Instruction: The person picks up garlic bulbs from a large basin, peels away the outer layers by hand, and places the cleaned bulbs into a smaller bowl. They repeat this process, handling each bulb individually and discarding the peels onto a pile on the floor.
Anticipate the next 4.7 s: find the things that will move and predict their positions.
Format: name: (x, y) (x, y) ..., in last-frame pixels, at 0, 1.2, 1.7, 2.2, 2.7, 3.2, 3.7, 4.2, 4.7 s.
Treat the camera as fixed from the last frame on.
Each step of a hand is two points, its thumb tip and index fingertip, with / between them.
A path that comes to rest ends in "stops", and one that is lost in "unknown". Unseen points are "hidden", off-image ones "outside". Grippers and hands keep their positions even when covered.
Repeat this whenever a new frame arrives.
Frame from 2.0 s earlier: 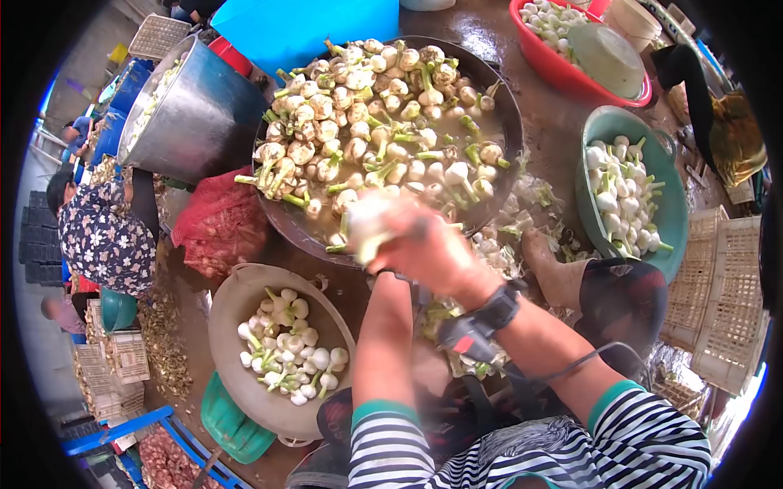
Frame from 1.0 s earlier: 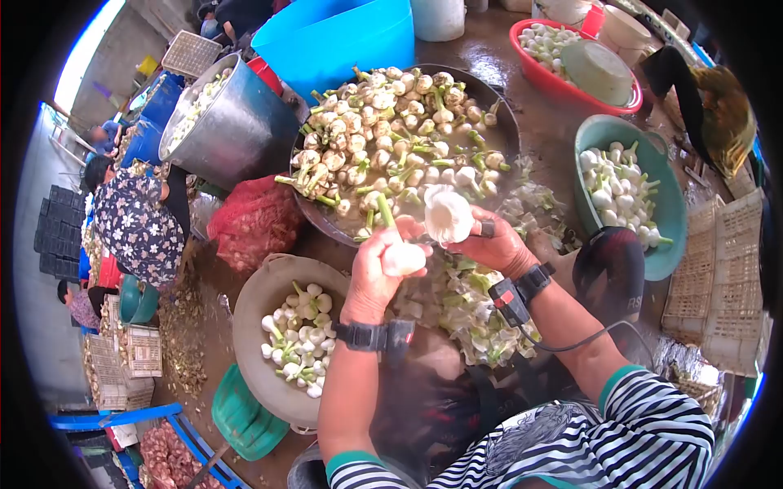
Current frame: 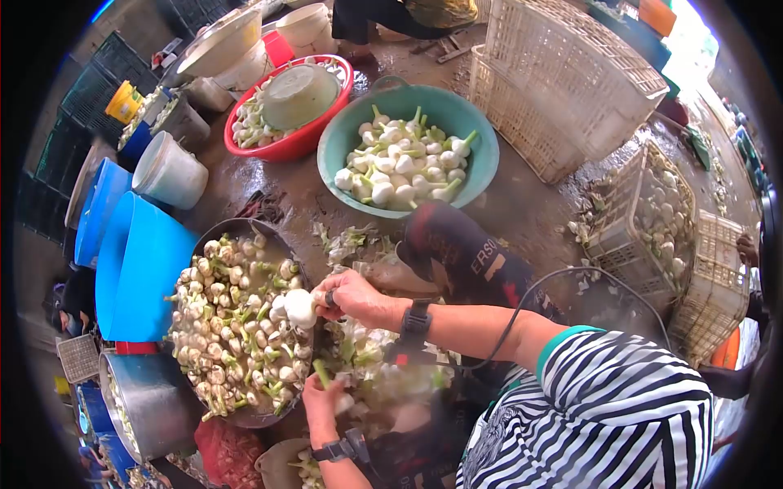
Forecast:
small garlic bulb with green stem: hidden hidden (269, 313) (260, 326) (282, 396) (292, 405) (303, 396) hidden hidden
small peeling knife: (328, 298) (376, 208) (345, 272) (321, 326) (304, 369) (319, 370) (321, 374) hidden hidden
left hand: (336, 375)/(320, 371) (314, 220)/(339, 223) (305, 370)/(311, 363) (298, 374)/(303, 366) (279, 392)/(277, 379) (278, 403)/(284, 389) (289, 391)/(300, 375) (296, 383)/(301, 372) (272, 405)/(268, 400)
right hand: (320, 294)/(315, 300) (356, 202)/(345, 199) (292, 308)/(273, 297) (281, 319)/(263, 315) (298, 373)/(280, 375) (301, 376)/(290, 361) (310, 376)/(300, 373) (282, 316)/(269, 314) (265, 379)/(261, 379)

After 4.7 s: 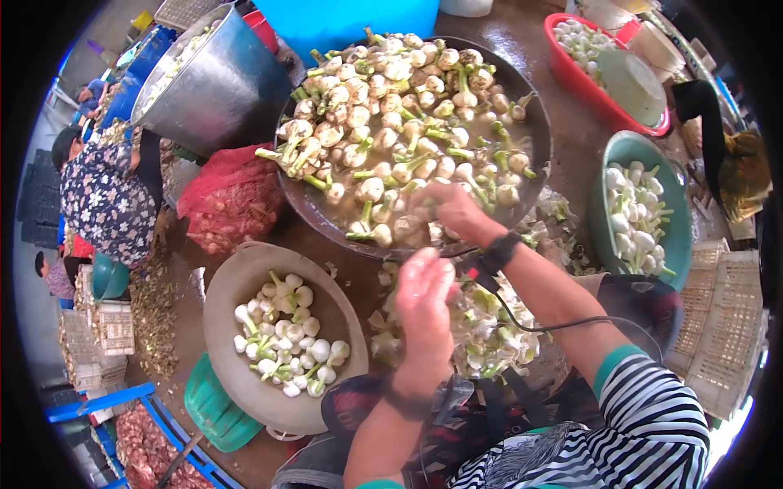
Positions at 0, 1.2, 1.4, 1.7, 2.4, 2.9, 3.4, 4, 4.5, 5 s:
large garlic bulb with green stem: hidden (524, 312) (525, 296) (541, 300) hidden hidden (550, 282) (491, 281) (481, 291) (458, 296)
small peeling knife: hidden (542, 306) (558, 291) hidden hidden hidden hidden (607, 282) (514, 322) hidden
left hand: (444, 267)/(434, 251) (549, 324)/(529, 285) (540, 304)/(515, 262) (536, 304)/(526, 274) (562, 295)/(555, 288) unknown
right hand: (420, 214)/(413, 208) (548, 306)/(544, 249) (555, 301)/(546, 271) (570, 310)/(561, 306) (579, 319)/(565, 343) unknown

